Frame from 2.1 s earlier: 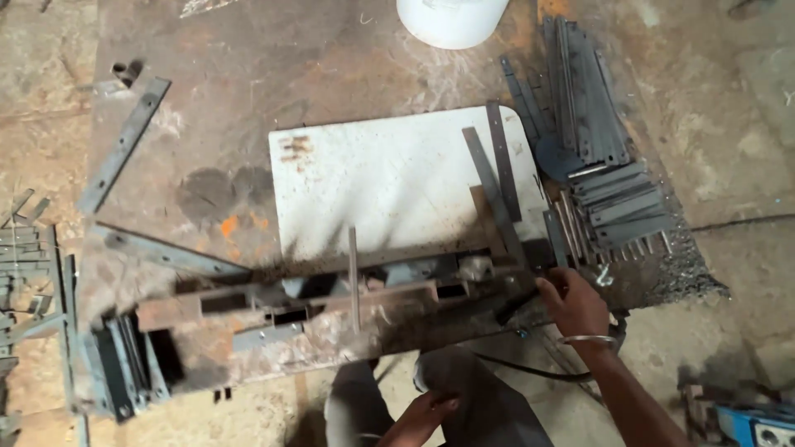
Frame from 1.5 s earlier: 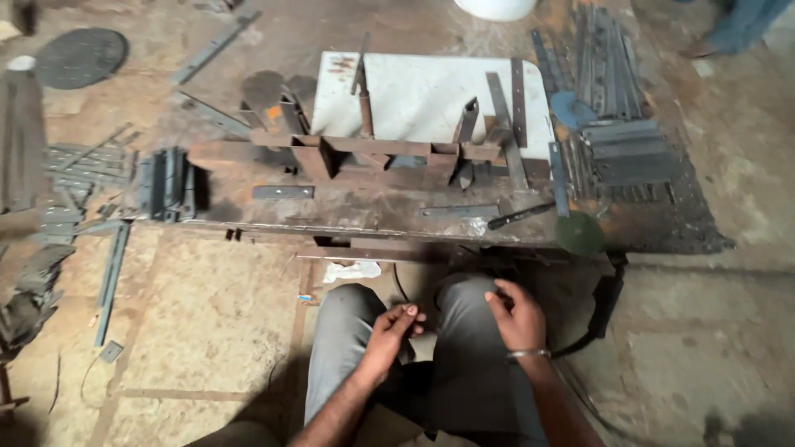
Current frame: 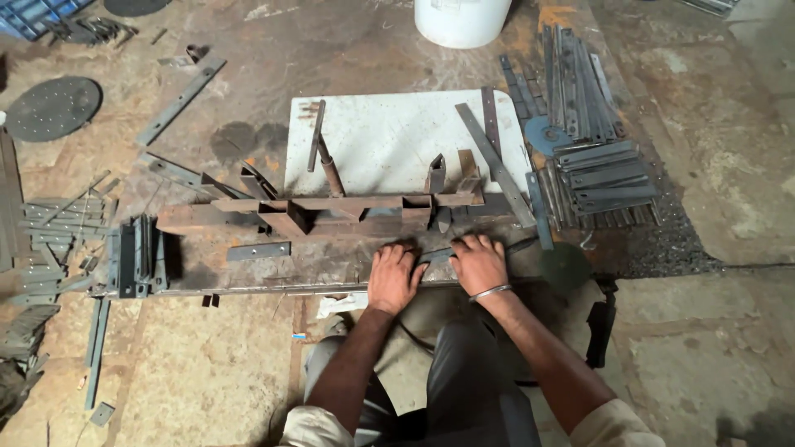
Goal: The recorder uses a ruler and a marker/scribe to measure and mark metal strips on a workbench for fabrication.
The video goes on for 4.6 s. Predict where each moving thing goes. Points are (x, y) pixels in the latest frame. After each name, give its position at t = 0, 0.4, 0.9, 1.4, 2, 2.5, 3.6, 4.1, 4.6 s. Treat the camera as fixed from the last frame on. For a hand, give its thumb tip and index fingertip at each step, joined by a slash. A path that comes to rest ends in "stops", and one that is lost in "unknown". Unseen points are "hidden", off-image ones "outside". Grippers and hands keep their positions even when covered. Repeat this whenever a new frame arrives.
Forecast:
rusty metal strip with holes: (472, 178) (467, 174) (492, 215) (457, 285) (449, 276) stops
black marker pen: (522, 245) (522, 245) (522, 245) (522, 245) (502, 265) (535, 267) (497, 288) stops
left hand: (426, 265)/(415, 250) (424, 263)/(415, 249) (416, 257)/(412, 242) (396, 282)/(390, 272) (417, 288)/(412, 270) (410, 286)/(405, 268) (417, 294)/(403, 279) (416, 289)/(400, 277) (415, 288)/(400, 275)
right hand: (452, 259)/(455, 243) (471, 193)/(486, 189) (506, 226)/(508, 228) (487, 281)/(487, 284) (503, 275)/(503, 253) (546, 272)/(540, 262) (480, 276)/(489, 265) (480, 280)/(485, 258) (480, 279)/(482, 255)

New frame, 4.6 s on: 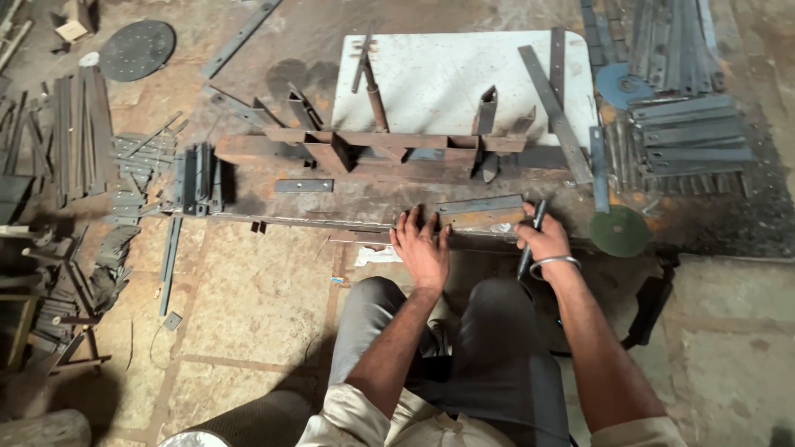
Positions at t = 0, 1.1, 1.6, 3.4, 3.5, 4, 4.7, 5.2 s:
rusty metal strip with holes: (482, 217) (480, 212) (450, 217) (450, 217) (450, 217) (450, 217) (450, 217) (448, 206)
grey metal strip with slot: (481, 205) (479, 197) (451, 204) (451, 204) (451, 204) (451, 204) (451, 204) (449, 194)
black marker pen: (530, 240) (529, 240) (571, 236) (551, 284) (561, 302) (577, 317) (523, 275) (500, 249)
left hand: (448, 227)/(435, 214) (444, 217)/(434, 202) (379, 232)/(364, 215) (306, 416)/(307, 417) (308, 376)/(309, 381) (394, 245)/(390, 229) (432, 229)/(418, 205) (421, 223)/(417, 206)
right hand: (517, 228)/(522, 206) (515, 230)/(521, 208) (578, 214)/(563, 213) (551, 286)/(556, 267) (551, 292)/(561, 272) (565, 293)/(561, 291) (515, 263)/(521, 243) (493, 246)/(503, 221)

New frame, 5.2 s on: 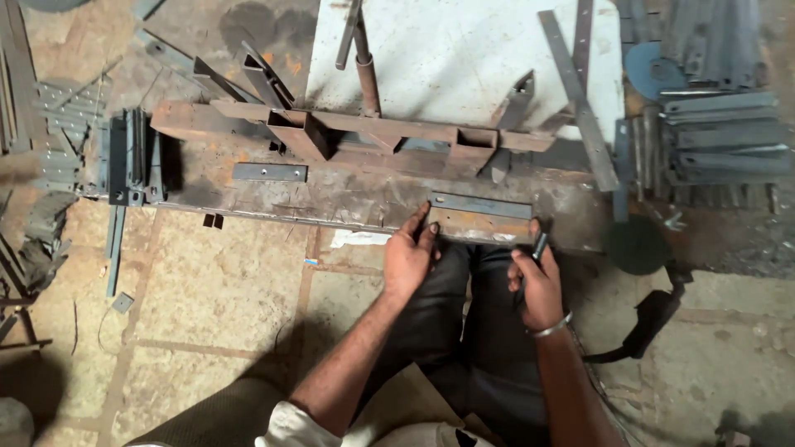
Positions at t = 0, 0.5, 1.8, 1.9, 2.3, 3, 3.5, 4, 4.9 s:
rusty metal strip with holes: (479, 222) (482, 211) (481, 215) (482, 216) (481, 218) (488, 216) (524, 235) (490, 223) (476, 218)
black marker pen: (530, 267) (536, 263) (536, 266) (536, 264) (536, 267) (533, 272) (596, 261) (436, 235) (538, 242)
left hand: (436, 226)/(430, 203) (436, 225)/(434, 206) (436, 228)/(435, 207) (436, 228)/(434, 207) (432, 226)/(432, 207) (440, 232)/(435, 206) (475, 256)/(479, 233) (416, 221)/(429, 211) (439, 233)/(422, 203)
right hand: (517, 255)/(529, 224) (521, 250)/(537, 221) (521, 252)/(535, 221) (521, 251)/(535, 221) (523, 251)/(535, 222) (521, 257)/(536, 230) (564, 233)/(579, 234) (450, 231)/(441, 218) (516, 236)/(528, 221)

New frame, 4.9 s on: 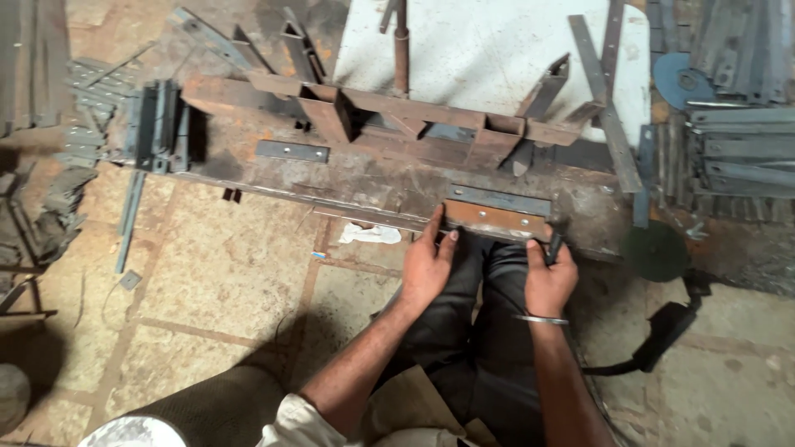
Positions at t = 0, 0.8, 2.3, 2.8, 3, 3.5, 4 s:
black marker pen: (553, 250) (558, 257) (506, 205) (507, 204) (508, 204) (509, 205) (565, 200)
left hand: (453, 233)/(438, 203) (455, 218)/(442, 193) (453, 218)/(447, 198) (461, 221)/(466, 200) stops
right hand: (531, 242)/(544, 228) (540, 241)/(548, 214) (491, 226)/(503, 192) (493, 226)/(506, 193) (493, 227)/(506, 194) (492, 228)/(507, 193) (582, 178)/(541, 192)

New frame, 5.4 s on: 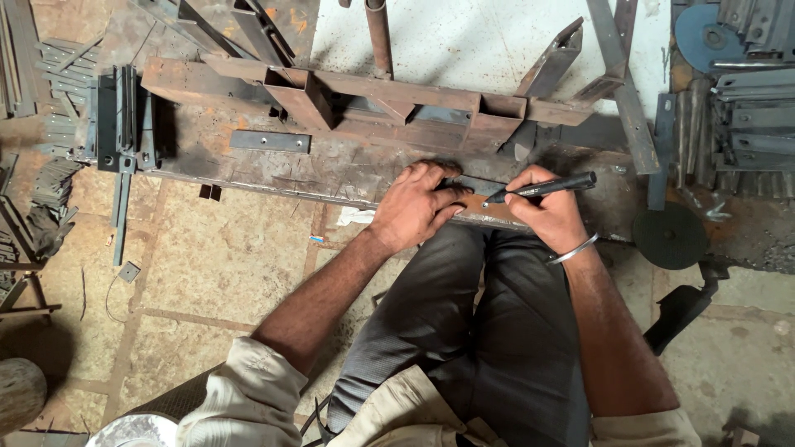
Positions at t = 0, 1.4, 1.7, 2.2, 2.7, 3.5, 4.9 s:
grey metal strip with slot: (493, 189) (492, 188) (494, 190) (500, 192) (509, 190) stops
black marker pen: (540, 189) (541, 186) (543, 184) (546, 182) (615, 194) (598, 198) (596, 197)
right hand: (509, 200)/(510, 194) (509, 196)/(513, 190) (510, 192)/(514, 188) (511, 186)/(516, 183) (577, 199)/(580, 190) (563, 206)/(566, 200) (560, 205)/(563, 200)

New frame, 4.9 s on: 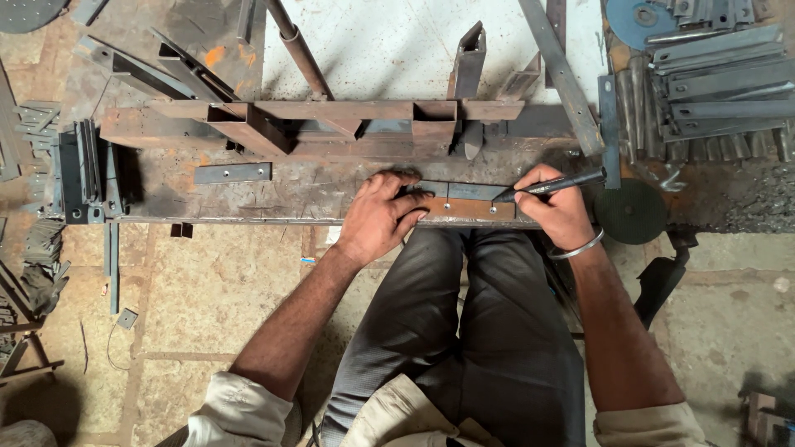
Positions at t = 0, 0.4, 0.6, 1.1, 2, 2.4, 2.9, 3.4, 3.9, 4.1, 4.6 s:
grey metal strip with slot: (467, 191) (466, 191) (465, 191) (464, 191) (462, 191) (456, 192) (447, 190) (444, 189) (449, 194) (452, 193) (457, 198)
black marker pen: (549, 186) (549, 185) (548, 185) (549, 183) (554, 180) (514, 196) (496, 182) (493, 183) (494, 181) (494, 178) (545, 254)
left hand: (424, 217)/(428, 198) (422, 216)/(427, 199) (423, 215)/(428, 198) (422, 216)/(427, 199) (419, 216)/(421, 200) (417, 216)/(422, 200) (415, 217)/(420, 199) (416, 219)/(419, 201) (417, 220)/(421, 201) (419, 219)/(421, 201) (421, 237)/(420, 205)
right hand: (518, 199)/(519, 194) (519, 197)/(520, 191) (517, 198)/(519, 192) (517, 194)/(518, 189) (526, 183)/(527, 172) (483, 205)/(485, 197) (468, 192)/(472, 188) (466, 196)/(467, 191) (465, 190)/(470, 186) (466, 185)/(469, 182) (528, 229)/(541, 208)

